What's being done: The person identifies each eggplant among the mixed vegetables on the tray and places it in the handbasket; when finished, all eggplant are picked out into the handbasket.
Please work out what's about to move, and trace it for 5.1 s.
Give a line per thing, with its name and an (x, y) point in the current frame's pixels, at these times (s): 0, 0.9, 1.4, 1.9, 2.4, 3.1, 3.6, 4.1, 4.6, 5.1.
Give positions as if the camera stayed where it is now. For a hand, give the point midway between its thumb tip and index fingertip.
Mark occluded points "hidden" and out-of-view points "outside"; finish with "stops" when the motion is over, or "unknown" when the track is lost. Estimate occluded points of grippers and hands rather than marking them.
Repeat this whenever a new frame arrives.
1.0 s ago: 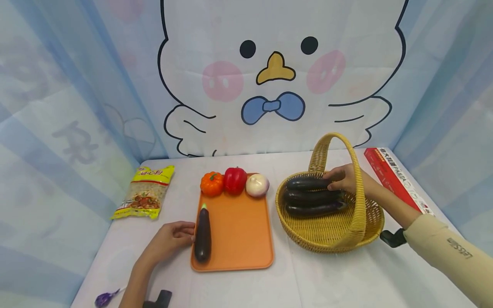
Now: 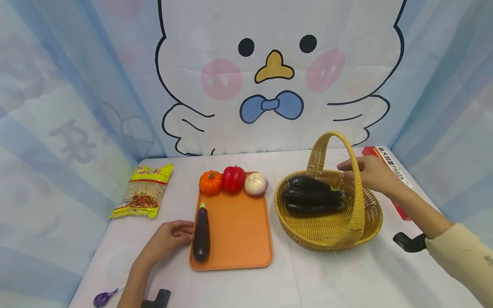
dark purple eggplant: (202, 233) (202, 233) (202, 233) (202, 233) (202, 233) (202, 232) (202, 230) (205, 227) (210, 219) (213, 208)
right hand: (339, 172) (365, 204) (274, 223) (230, 229) (209, 239) (199, 244) (206, 244) (214, 238) (221, 228) (228, 217)

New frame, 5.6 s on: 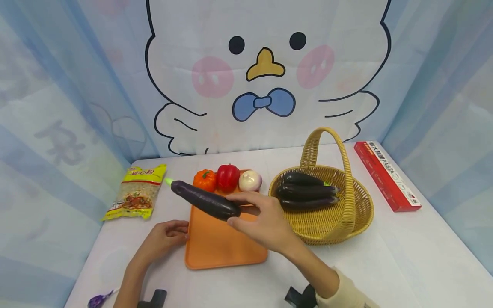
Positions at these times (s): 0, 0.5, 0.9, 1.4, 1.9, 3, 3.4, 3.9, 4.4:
dark purple eggplant: (206, 200) (228, 191) (254, 176) (303, 143) (359, 116) (411, 129) (391, 150) (362, 166) (332, 170)
right hand: (230, 209) (259, 198) (290, 186) (339, 156) (393, 128) (437, 135) (412, 153) (381, 169) (352, 170)

